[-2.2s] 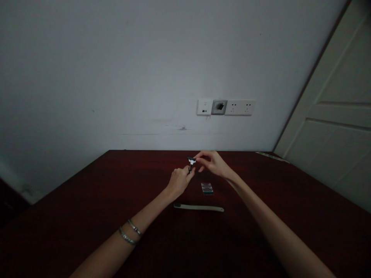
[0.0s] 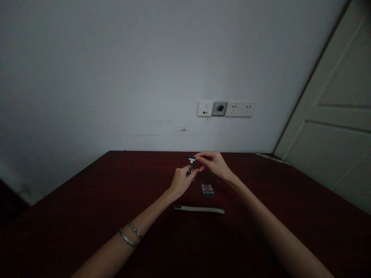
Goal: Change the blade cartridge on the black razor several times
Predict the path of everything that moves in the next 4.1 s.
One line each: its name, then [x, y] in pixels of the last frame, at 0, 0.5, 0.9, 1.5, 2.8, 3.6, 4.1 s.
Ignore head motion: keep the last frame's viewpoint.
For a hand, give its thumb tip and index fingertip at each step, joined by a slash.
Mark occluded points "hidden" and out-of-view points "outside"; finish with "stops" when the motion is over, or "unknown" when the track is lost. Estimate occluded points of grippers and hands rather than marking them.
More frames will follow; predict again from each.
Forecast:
black razor with grey handle: [190, 169] [193, 167] [192, 167] [192, 167] [186, 167] [188, 185] [187, 186]
left hand: [197, 169]/[195, 175] [195, 166]/[198, 173] [193, 166]/[195, 175] [194, 166]/[196, 174] [193, 163]/[188, 166] [176, 172]/[174, 175] [175, 179]/[174, 179]
right hand: [196, 158]/[194, 158] [198, 155]/[196, 155] [198, 156]/[196, 157] [198, 155]/[195, 154] [185, 181]/[191, 185] [190, 197]/[195, 200] [187, 200]/[195, 202]

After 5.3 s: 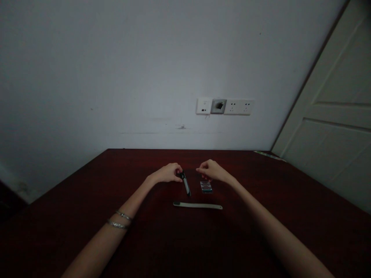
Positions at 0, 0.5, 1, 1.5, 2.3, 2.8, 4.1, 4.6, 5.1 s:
small blade cartridge: [179, 175] [190, 164] [193, 173] [194, 175] [195, 176] [206, 183] stops
left hand: [182, 182]/[182, 174] [188, 165]/[192, 166] [190, 169]/[192, 175] [191, 171]/[193, 178] [192, 172]/[195, 178] [193, 171]/[192, 171] [204, 193]/[207, 178] stops
right hand: [197, 170]/[200, 175] [199, 161]/[196, 159] [196, 170]/[193, 169] [195, 171]/[194, 173] [197, 174]/[196, 176] [211, 180]/[208, 182] [210, 182]/[207, 186] stops

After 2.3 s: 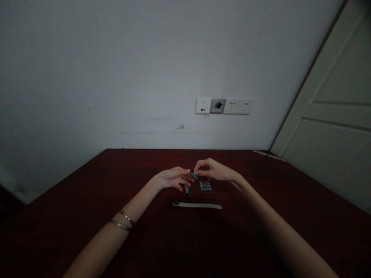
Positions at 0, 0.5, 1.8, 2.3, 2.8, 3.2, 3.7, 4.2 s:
black razor with grey handle: [186, 188] [186, 188] [186, 188] [186, 188] [186, 188] [186, 188] [182, 179] [192, 177]
small blade cartridge: [194, 176] [205, 182] [206, 184] [205, 184] [205, 184] hidden hidden hidden
left hand: [191, 172]/[194, 178] [192, 171]/[191, 171] [203, 193]/[206, 177] [203, 192]/[206, 178] [202, 191]/[205, 180] [195, 174]/[198, 165] [174, 158]/[179, 155] [183, 164]/[188, 162]
right hand: [196, 174]/[195, 176] [210, 179]/[207, 182] [209, 182]/[206, 186] [209, 182]/[207, 187] [208, 182]/[206, 185] [200, 179]/[199, 178] [181, 183]/[184, 180] [193, 179]/[193, 178]

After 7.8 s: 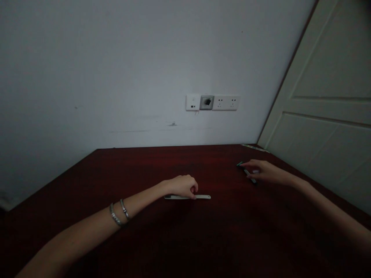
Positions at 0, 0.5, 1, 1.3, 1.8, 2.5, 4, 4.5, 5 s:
white toothbrush: [188, 198] [197, 196] [211, 186] [222, 180] [258, 177] [279, 179] [276, 178] stops
left hand: [195, 199]/[196, 195] [193, 198]/[196, 197] [207, 184]/[207, 185] [220, 178]/[221, 179] [214, 175]/[215, 172] [207, 176]/[208, 175] [177, 175]/[176, 172] [166, 170]/[165, 166] [165, 170]/[165, 166]
right hand: [248, 176]/[239, 167] [210, 195]/[207, 192] [217, 192]/[218, 194] [227, 187]/[228, 192] [261, 182]/[259, 184] [283, 184]/[282, 186] [229, 162]/[229, 156] [196, 169]/[198, 163] [197, 169]/[198, 165]

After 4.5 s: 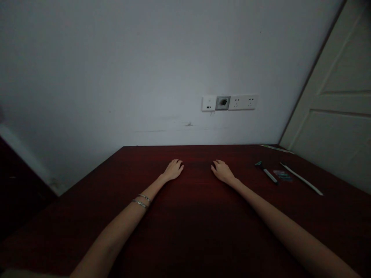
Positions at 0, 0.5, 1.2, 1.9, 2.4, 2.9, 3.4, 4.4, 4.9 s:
black razor with grey handle: [268, 173] [268, 173] [268, 173] [268, 173] [268, 173] [267, 172] [266, 170] [205, 159] [188, 163]
left hand: [183, 166]/[182, 163] [183, 166]/[182, 163] [182, 166]/[182, 163] [181, 166]/[182, 163] [181, 166]/[181, 163] [181, 166]/[181, 163] [179, 164]/[181, 163] [204, 156]/[202, 161] [187, 161]/[185, 165]
right hand: [212, 166]/[213, 161] [213, 166]/[214, 163] [213, 167]/[213, 164] [214, 167]/[213, 164] [214, 167]/[212, 164] [254, 161]/[251, 158] [268, 174]/[269, 173] [204, 164]/[204, 163] [215, 163]/[215, 163]

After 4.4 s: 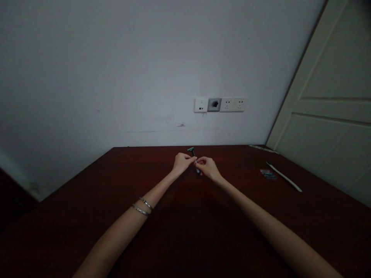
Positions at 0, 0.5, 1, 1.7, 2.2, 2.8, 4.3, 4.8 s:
black razor with grey handle: [195, 161] [179, 165] [163, 175] [167, 175] [171, 166] stops
clear cartridge tray: [268, 175] [268, 175] [268, 175] [268, 175] [270, 174] [270, 173] [189, 172] [193, 173]
left hand: [196, 157]/[194, 162] [179, 162]/[177, 166] [165, 173]/[163, 175] [167, 173]/[164, 173] [188, 164]/[184, 166] [201, 169]/[199, 172] [188, 178]/[187, 170] [192, 180]/[191, 170]
right hand: [196, 164]/[196, 163] [206, 163]/[206, 163] [254, 165]/[251, 163] [270, 167]/[266, 164] [276, 178]/[266, 167] [275, 179]/[264, 169] [261, 168]/[260, 159] [278, 174]/[283, 181]

